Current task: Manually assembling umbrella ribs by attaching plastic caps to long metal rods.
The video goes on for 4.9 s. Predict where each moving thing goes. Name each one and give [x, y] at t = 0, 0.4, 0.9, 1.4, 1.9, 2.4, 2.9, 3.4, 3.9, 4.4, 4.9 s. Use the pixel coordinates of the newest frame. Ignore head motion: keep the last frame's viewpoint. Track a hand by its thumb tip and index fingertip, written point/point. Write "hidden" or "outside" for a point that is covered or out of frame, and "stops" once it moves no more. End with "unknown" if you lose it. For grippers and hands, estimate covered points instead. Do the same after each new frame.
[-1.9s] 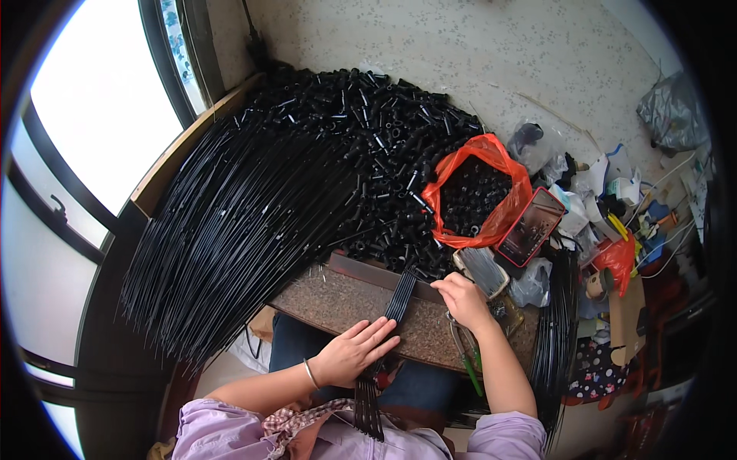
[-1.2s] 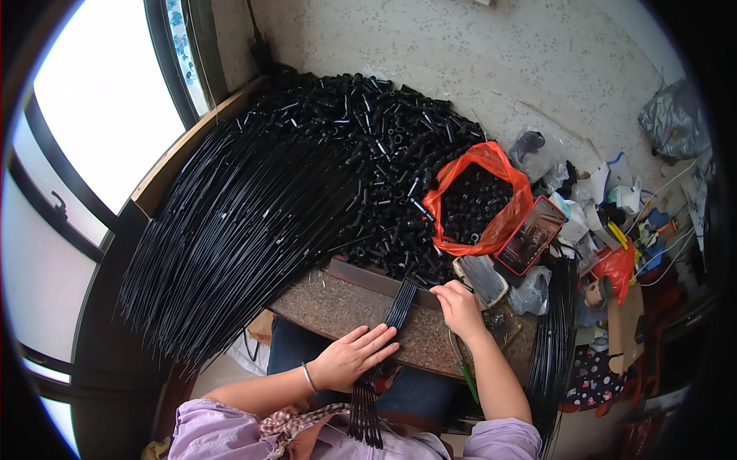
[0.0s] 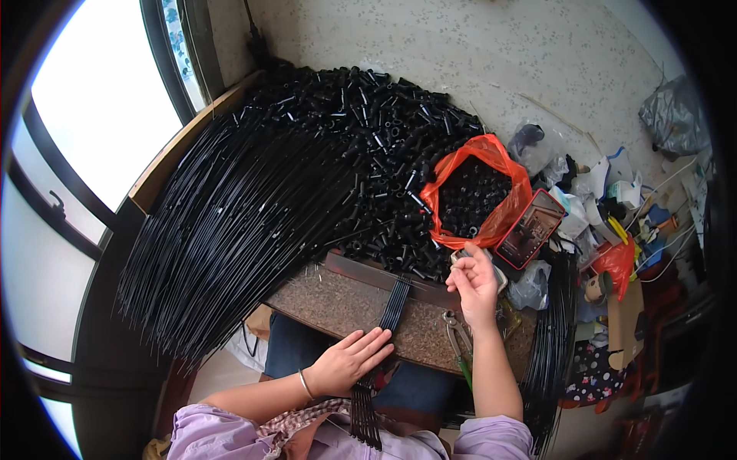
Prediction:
bundle of black umbrella ribs: [375, 351] [379, 350] [378, 352] [376, 353] [376, 354] [382, 348] [377, 377] [385, 337] [470, 356] [391, 387] [396, 377]
thin metal wire: hidden [479, 269] [436, 273] [415, 281] [413, 281] [411, 277] hidden hidden hidden hidden hidden
left hand: [362, 377]/[393, 344] [366, 378]/[394, 345] [364, 376]/[393, 344] [362, 376]/[392, 344] [367, 376]/[393, 344] [376, 393]/[393, 346] [378, 393]/[397, 353] [398, 352]/[394, 353] [411, 422]/[438, 407] [419, 360]/[432, 351] [411, 178]/[432, 167]
right hand: [451, 273]/[462, 247] [474, 273]/[479, 271] [452, 279]/[451, 274] [428, 285]/[424, 282] [426, 280]/[428, 275] [422, 287]/[422, 274] [426, 450]/[404, 427] [409, 420]/[399, 389] [541, 333]/[522, 312] [406, 353]/[392, 346] [421, 342]/[411, 340]

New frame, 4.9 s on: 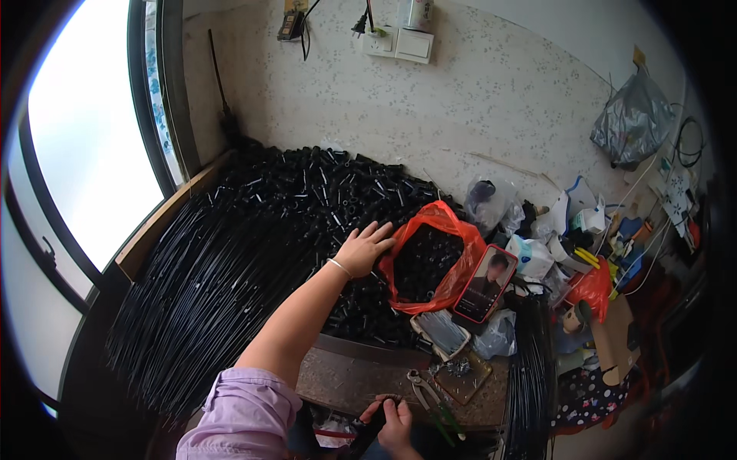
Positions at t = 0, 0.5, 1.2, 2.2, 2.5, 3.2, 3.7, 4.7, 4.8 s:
bundle of black umbrella ribs: [368, 431] [361, 439] [358, 454] outside stops
black plastic runner tube: hidden [355, 255] [352, 337] [341, 410] [343, 409] [343, 408] [332, 415] [348, 404] [350, 405]
black plastic runner tube: hidden hidden hidden [310, 402] [306, 401] [323, 421] [307, 407] hidden hidden
left hand: [369, 250]/[387, 238] [354, 270]/[354, 259] [352, 345]/[354, 334] [333, 416]/[340, 406] [332, 415]/[341, 404] [339, 412]/[340, 400] [326, 426]/[328, 418] [344, 414]/[343, 403] [348, 416]/[341, 404]
right hand: [390, 398]/[380, 398] [384, 400]/[374, 400] [391, 412]/[384, 410] [356, 420]/[364, 413] [353, 419]/[360, 414] [353, 416]/[353, 415] [342, 426]/[329, 422] [349, 428]/[342, 422] [349, 428]/[343, 422]

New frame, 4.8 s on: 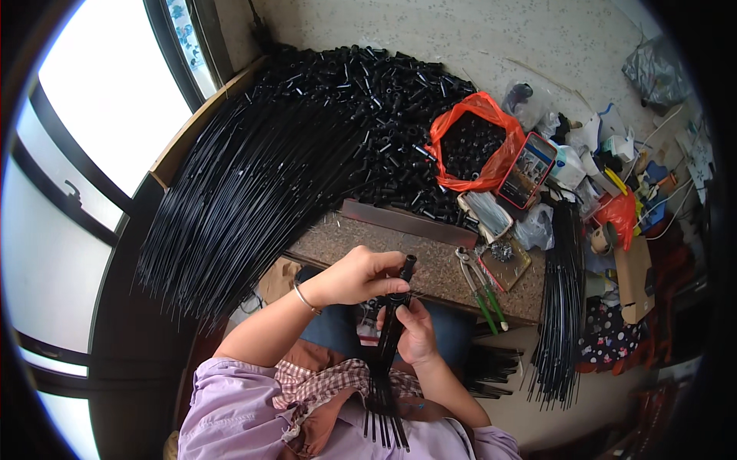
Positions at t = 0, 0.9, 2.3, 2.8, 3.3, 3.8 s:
bundle of black umbrella ribs: [382, 363] [378, 364] [396, 318] [376, 328] [385, 301] [388, 302]
black plastic runner tube: [407, 276] [419, 291] [420, 282] [393, 317] [394, 277] [397, 273]
left hand: [404, 289]/[397, 277] [406, 322]/[410, 297] [418, 317]/[414, 292] [383, 348]/[394, 320] [399, 314]/[398, 293] [405, 309]/[404, 294]
right hand: [402, 308]/[393, 303] [415, 317]/[405, 295] [406, 313]/[411, 304] [386, 344]/[394, 332] [390, 306]/[403, 303] [401, 316]/[407, 310]

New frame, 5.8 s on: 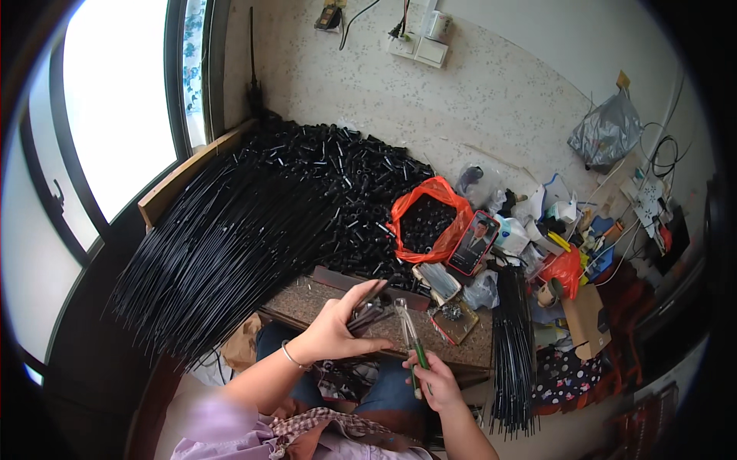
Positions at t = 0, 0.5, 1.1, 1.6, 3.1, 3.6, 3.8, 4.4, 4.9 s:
bundle of black umbrella ribs: [364, 316] [336, 305] [327, 304] [351, 307] [347, 303] [341, 294] [335, 304] [333, 299] [326, 294]
green-handled pliers: [412, 343] [391, 353] [378, 372] [391, 381] [390, 356] [401, 349] [422, 335] [405, 357] [398, 346]
black plastic runner tube: [378, 306] [348, 283] [331, 293] [363, 294] [357, 291] [349, 286] [343, 295] [343, 287] [334, 287]
left hand: [388, 343]/[382, 284] [372, 350]/[357, 274] [367, 354]/[359, 293] [380, 361]/[379, 309] [392, 338]/[376, 308] [368, 323]/[364, 293] [365, 337]/[359, 320] [344, 320]/[344, 300] [355, 312]/[352, 298]
right hand: [412, 373]/[413, 366] [414, 393]/[423, 375] [390, 407]/[381, 405] [403, 391]/[406, 367] [375, 381]/[377, 376] [397, 388]/[405, 359] [423, 383]/[425, 363] [421, 391]/[422, 370] [399, 369]/[413, 344]

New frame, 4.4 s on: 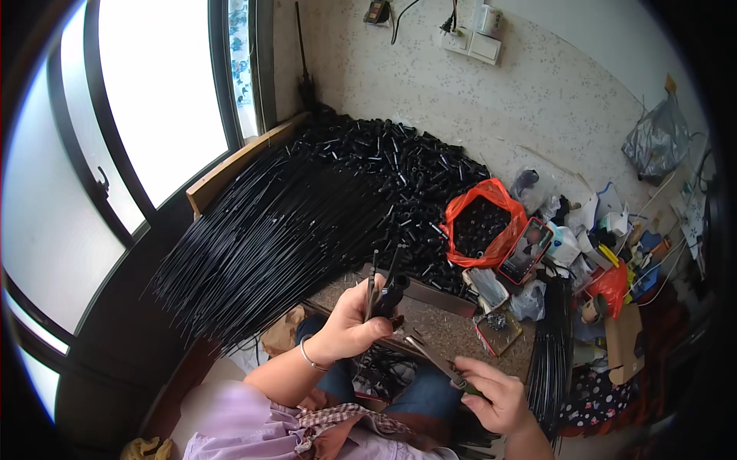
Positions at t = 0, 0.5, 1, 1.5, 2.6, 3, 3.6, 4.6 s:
bundle of black umbrella ribs: [382, 304] [376, 297] [403, 299] [402, 302] [413, 321] [417, 315] [455, 345] [448, 342]
green-handled pliers: [447, 368] [440, 355] [449, 361] [448, 359] [502, 311] [482, 321] [528, 322] [516, 369]
black plastic runner tube: [394, 292] [385, 291] [412, 293] [412, 290] [419, 318] [422, 313] [469, 338] [464, 337]
left hand: [391, 327]/[393, 305] [404, 319]/[401, 304] [429, 353]/[423, 307] [431, 352]/[424, 310] [444, 348]/[439, 319] [444, 342]/[438, 317] [478, 367]/[483, 324] [470, 377]/[478, 320]
right hand: [456, 405]/[461, 383] [438, 379]/[457, 355] [456, 377]/[469, 354] [437, 376]/[450, 359] [499, 331]/[506, 325] [493, 330]/[495, 325] [493, 341]/[499, 333] [449, 364]/[473, 352]

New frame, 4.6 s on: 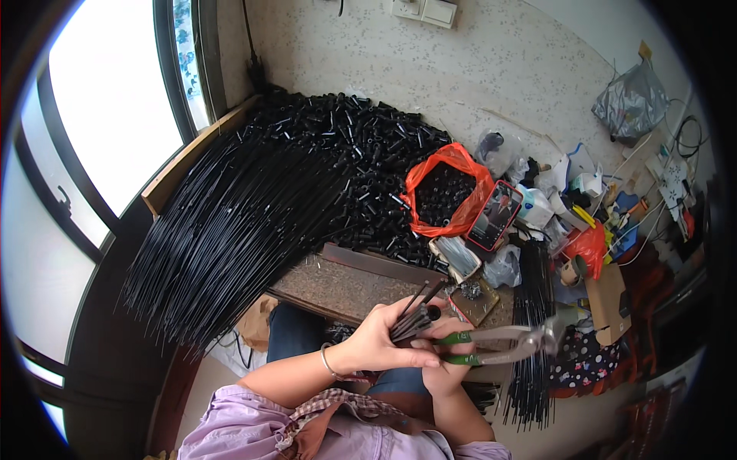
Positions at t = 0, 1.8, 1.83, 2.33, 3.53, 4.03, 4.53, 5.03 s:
bundle of black umbrella ribs: [410, 322] [354, 296] [354, 295] [347, 296] [411, 361] [414, 336] [426, 318] [423, 318]
green-handled pliers: [489, 345] [410, 348] [411, 348] [436, 315] [440, 310] [440, 310] [440, 310] hidden
black plastic runner tube: [427, 315] [362, 284] [362, 283] [356, 287] hidden hidden hidden hidden
thin metal wire: hidden hidden hidden hidden [492, 330] [432, 330] [461, 276] [451, 276]
left hand: [439, 358]/[441, 295] [402, 329]/[374, 306] [402, 329]/[374, 307] [383, 317]/[373, 301] [364, 359]/[361, 382] [426, 335]/[423, 319] [430, 218]/[429, 218] [435, 229]/[442, 220]
right hand: [414, 346]/[440, 330] [405, 368]/[409, 341] [403, 369]/[407, 343] [434, 338]/[444, 335] [493, 347]/[478, 336] [439, 328]/[447, 318] [472, 285]/[467, 278] [465, 288]/[460, 282]

